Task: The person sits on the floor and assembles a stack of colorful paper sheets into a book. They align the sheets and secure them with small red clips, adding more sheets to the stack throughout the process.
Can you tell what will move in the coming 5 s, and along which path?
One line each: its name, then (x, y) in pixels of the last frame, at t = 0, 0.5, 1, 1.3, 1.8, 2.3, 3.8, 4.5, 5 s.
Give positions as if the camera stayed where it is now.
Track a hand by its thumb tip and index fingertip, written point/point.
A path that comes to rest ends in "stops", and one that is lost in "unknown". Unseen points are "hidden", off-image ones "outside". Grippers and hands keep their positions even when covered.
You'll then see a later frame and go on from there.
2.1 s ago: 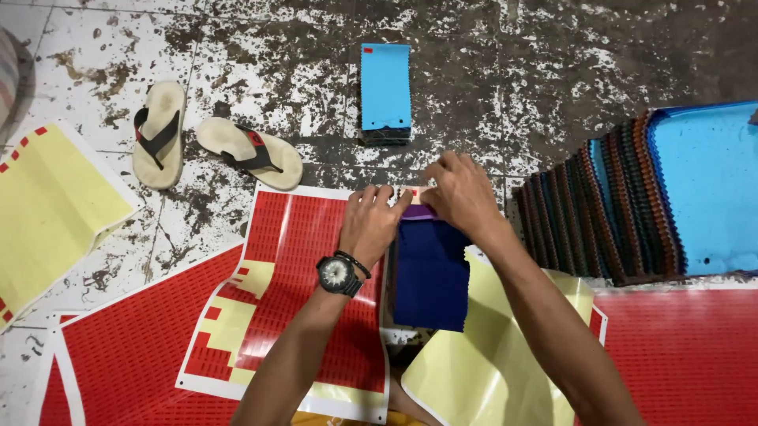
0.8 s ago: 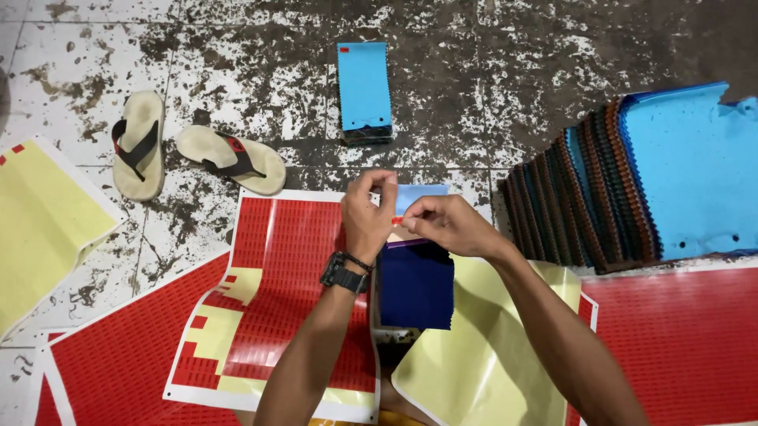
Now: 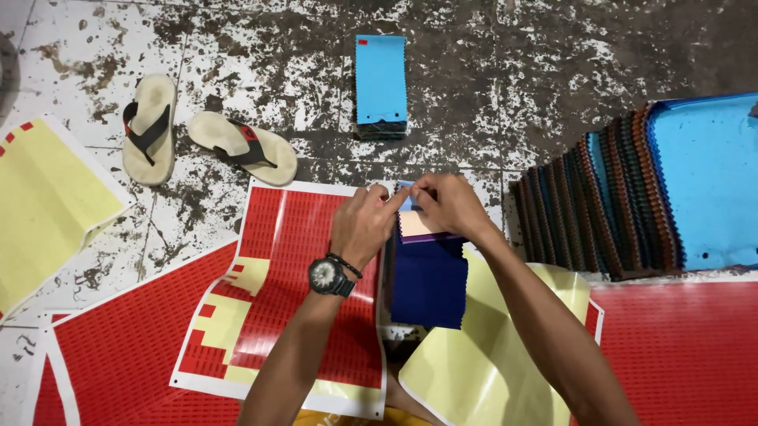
left hand: (388, 205)/(402, 194) (381, 202)/(394, 187) (381, 171)/(391, 166) (410, 161)/(425, 161) (373, 176)/(377, 170) (388, 202)/(400, 193) (396, 202)/(405, 191) (401, 211)/(410, 195) (403, 210)/(412, 197)
right hand: (414, 196)/(411, 194) (428, 192)/(430, 190) (431, 235)/(431, 226) (418, 216)/(411, 214) (419, 197)/(415, 200) (416, 197)/(414, 198) (442, 240)/(409, 184) (452, 275)/(445, 271) (428, 336)/(427, 316)

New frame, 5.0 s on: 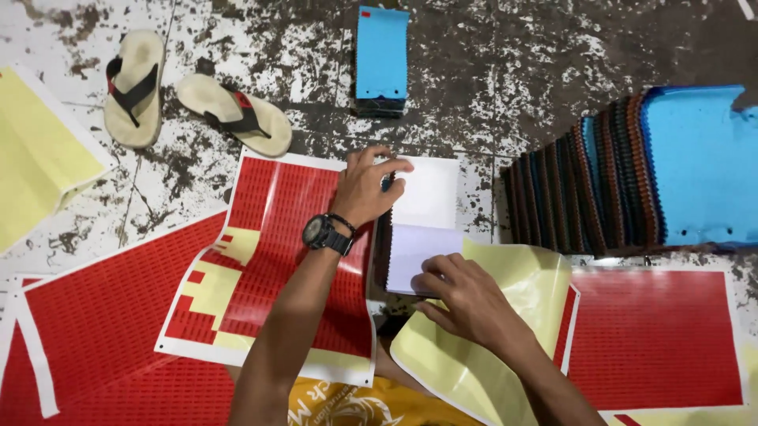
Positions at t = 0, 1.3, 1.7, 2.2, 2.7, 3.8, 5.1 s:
yellow backing sheet with a strip of red stickers: (486, 331) (504, 329) (505, 330) (509, 329) (507, 329) (510, 331) (520, 336)
left hand: (401, 183)/(410, 171) (541, 378)/(562, 360) (534, 377)/(563, 365) (563, 372)/(560, 367) (543, 373)/(560, 363) (545, 360)/(568, 334) (568, 355)/(569, 312)
right hand: (421, 306)/(420, 286) (547, 364)/(554, 363) (548, 367)/(552, 371) (557, 385)/(567, 369) (546, 362)/(555, 366) (563, 363)/(563, 366) (568, 370)/(572, 354)

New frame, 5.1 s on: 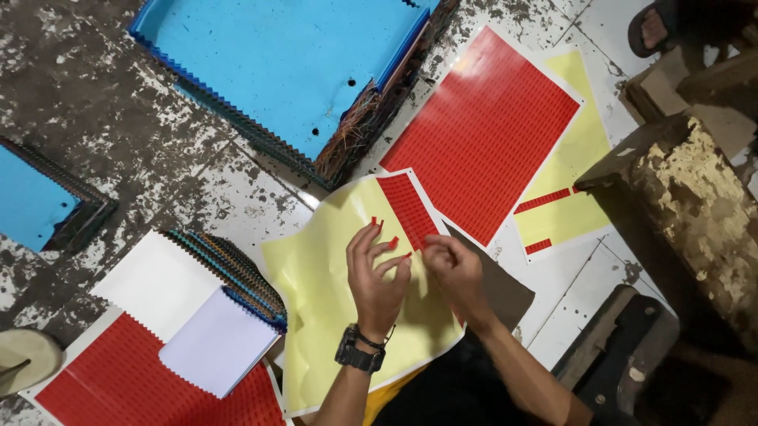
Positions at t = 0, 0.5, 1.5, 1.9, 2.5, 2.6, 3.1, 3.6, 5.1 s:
multicolored fabric swatch book: (193, 310) (193, 310) (193, 310) (193, 310) (193, 310) (193, 310) (193, 310) (210, 307) (211, 306)
small red sticker: hidden hidden hidden hidden hidden hidden (100, 362) (109, 294) hidden
left hand: (407, 259)/(377, 228) (397, 263)/(405, 224) (397, 237)/(412, 209) (386, 229)/(383, 202) (176, 316)/(191, 288) (125, 344)/(153, 316) (59, 396)/(90, 365) (128, 319)/(121, 307) (66, 345)/(38, 320)
right hand: (426, 260)/(422, 241) (411, 253)/(419, 246) (406, 249)/(413, 242) (406, 252)/(408, 250) (260, 302)/(260, 286) (210, 300)/(204, 287) (122, 349)/(112, 355) (123, 289)/(117, 291) (154, 303)/(142, 302)

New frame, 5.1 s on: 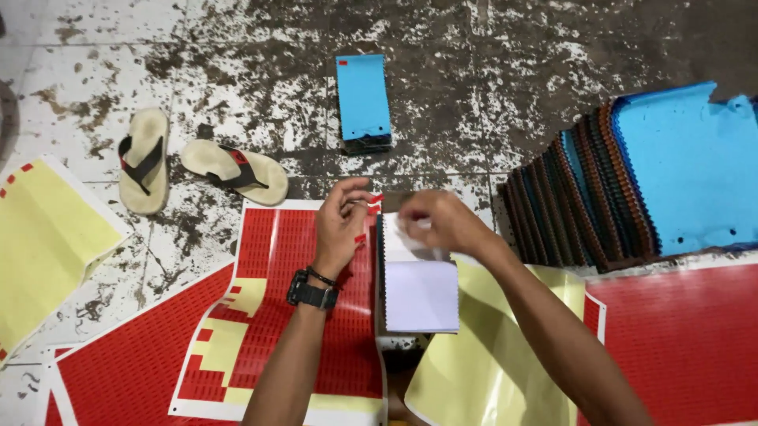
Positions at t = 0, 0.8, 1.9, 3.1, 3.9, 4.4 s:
left hand: (361, 207)/(366, 181) (365, 211)/(373, 190) (352, 206)/(369, 187) (363, 205)/(374, 181) (374, 211)/(389, 205) (351, 210)/(364, 187)
right hand: (405, 229)/(400, 222) (404, 212)/(400, 211) (409, 194)/(415, 202) (402, 206)/(400, 206) (413, 207)/(417, 192) (410, 199)/(415, 203)

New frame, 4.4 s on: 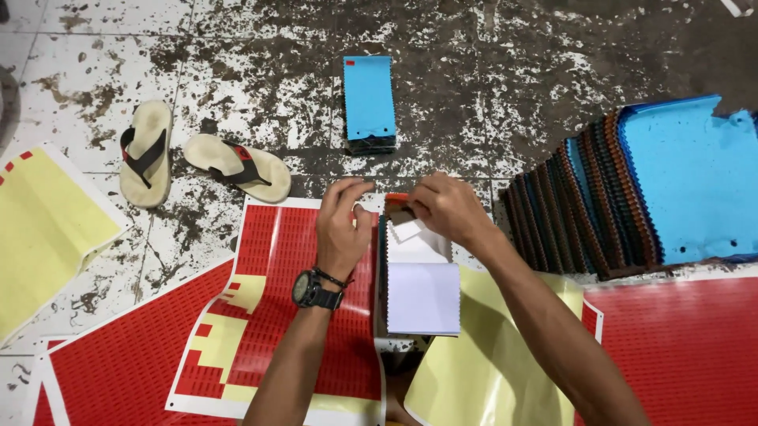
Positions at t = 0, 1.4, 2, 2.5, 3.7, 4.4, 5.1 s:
small red sticker: hidden hidden hidden (394, 227) (393, 199) hidden hidden
left hand: (356, 208)/(370, 186) (373, 212)/(387, 211) (356, 203)/(363, 187) (394, 186)/(395, 182) (379, 218)/(389, 212) (359, 203)/(368, 191) (373, 169)/(379, 163)
right hand: (414, 200)/(419, 204) (403, 211)/(405, 209) (415, 211)/(423, 216) (402, 229)/(399, 229) (404, 212)/(405, 212) (414, 215)/(420, 216) (410, 223)/(405, 225)

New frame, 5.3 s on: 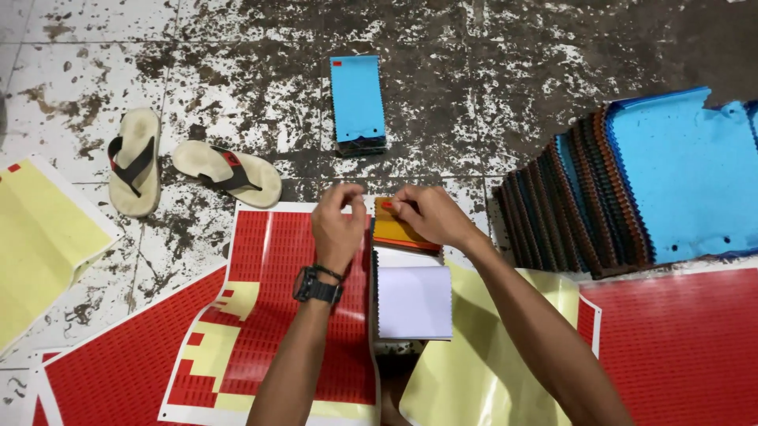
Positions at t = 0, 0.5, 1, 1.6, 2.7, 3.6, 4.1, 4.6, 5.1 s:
left hand: (358, 198)/(361, 191) (368, 214)/(375, 215) (358, 218)/(373, 201) (366, 213)/(382, 206) (377, 219)/(384, 207) (569, 389)/(590, 350) (550, 385)/(581, 358) (558, 387)/(587, 363) (564, 380)/(576, 360)
right hand: (395, 210)/(394, 213) (395, 214)/(392, 214) (410, 199)/(412, 205) (412, 244)/(394, 207) (404, 347)/(410, 324) (575, 370)/(573, 363) (574, 364)/(579, 365) (570, 369)/(577, 369) (573, 372)/(578, 371)

